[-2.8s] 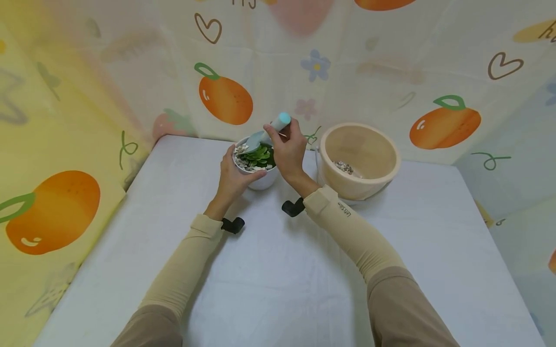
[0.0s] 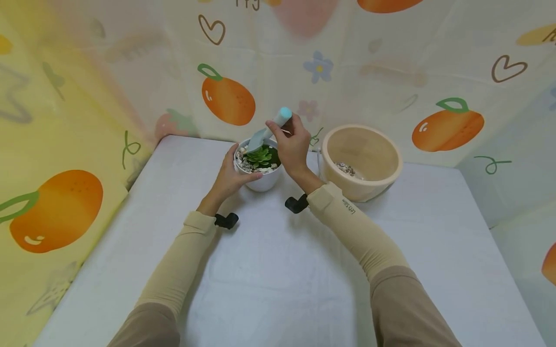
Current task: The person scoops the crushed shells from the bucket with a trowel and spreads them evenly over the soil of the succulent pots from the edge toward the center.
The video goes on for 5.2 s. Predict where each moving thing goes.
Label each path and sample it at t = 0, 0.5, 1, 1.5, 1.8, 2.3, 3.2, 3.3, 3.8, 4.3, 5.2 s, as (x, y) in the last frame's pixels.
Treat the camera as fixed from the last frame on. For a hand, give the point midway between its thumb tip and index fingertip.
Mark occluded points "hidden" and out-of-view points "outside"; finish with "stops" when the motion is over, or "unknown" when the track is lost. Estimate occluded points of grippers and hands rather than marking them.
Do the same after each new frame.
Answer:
light blue trowel: (266, 133) (270, 134) (278, 134) (282, 134) (287, 131) (305, 126) (366, 122) (371, 123) (383, 132) (382, 136) (365, 153)
right hand: (267, 119) (275, 119) (288, 119) (296, 119) (301, 115) (324, 109) (389, 105) (393, 106) (398, 112) (392, 117) (358, 139)

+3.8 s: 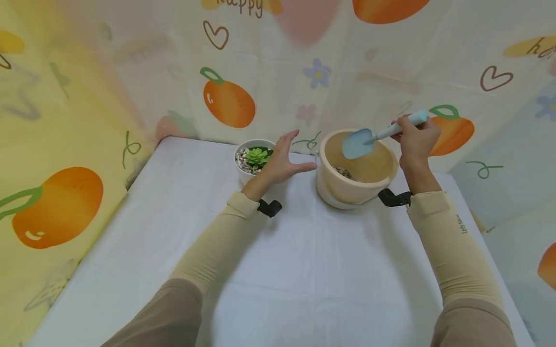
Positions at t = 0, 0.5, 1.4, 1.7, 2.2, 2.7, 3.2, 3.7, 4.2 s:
light blue trowel: (379, 136) (377, 140) (361, 156) (352, 153) (347, 155) (346, 157) (354, 161) (356, 159) (358, 152)
left hand: (301, 147) (317, 154) (324, 160) stops
right hand: (393, 117) (387, 122) (355, 142) (347, 141) (341, 144) (339, 146) (352, 142) (358, 139) (367, 132)

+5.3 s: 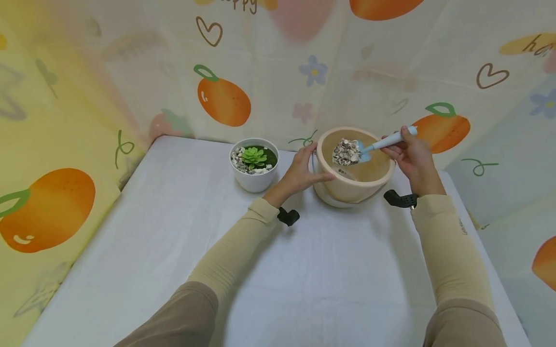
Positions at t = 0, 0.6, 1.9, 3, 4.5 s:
light blue trowel: (371, 147) (372, 146) (373, 143) (375, 143) (351, 132)
left hand: (319, 159) (319, 158) (319, 159) (316, 158) (291, 148)
right hand: (393, 129) (395, 129) (398, 131) (401, 130) (377, 119)

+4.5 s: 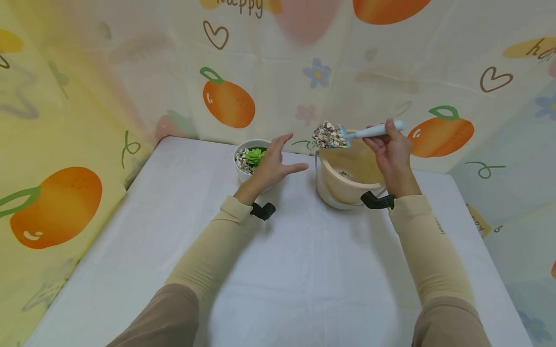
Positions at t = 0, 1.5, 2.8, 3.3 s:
light blue trowel: (354, 134) (307, 129) (279, 143) (279, 144)
left hand: (295, 149) (251, 145) (240, 159) (242, 158)
right hand: (380, 121) (331, 116) (299, 129) (297, 131)

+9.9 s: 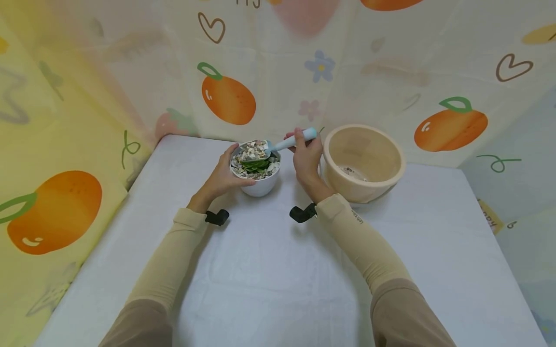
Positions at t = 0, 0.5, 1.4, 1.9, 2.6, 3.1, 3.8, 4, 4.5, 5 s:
light blue trowel: (275, 147) (271, 146) (268, 147) (266, 147) (262, 148) (259, 146) stops
right hand: (292, 130) (286, 130) (279, 133) (274, 135) (265, 138) (260, 135) stops

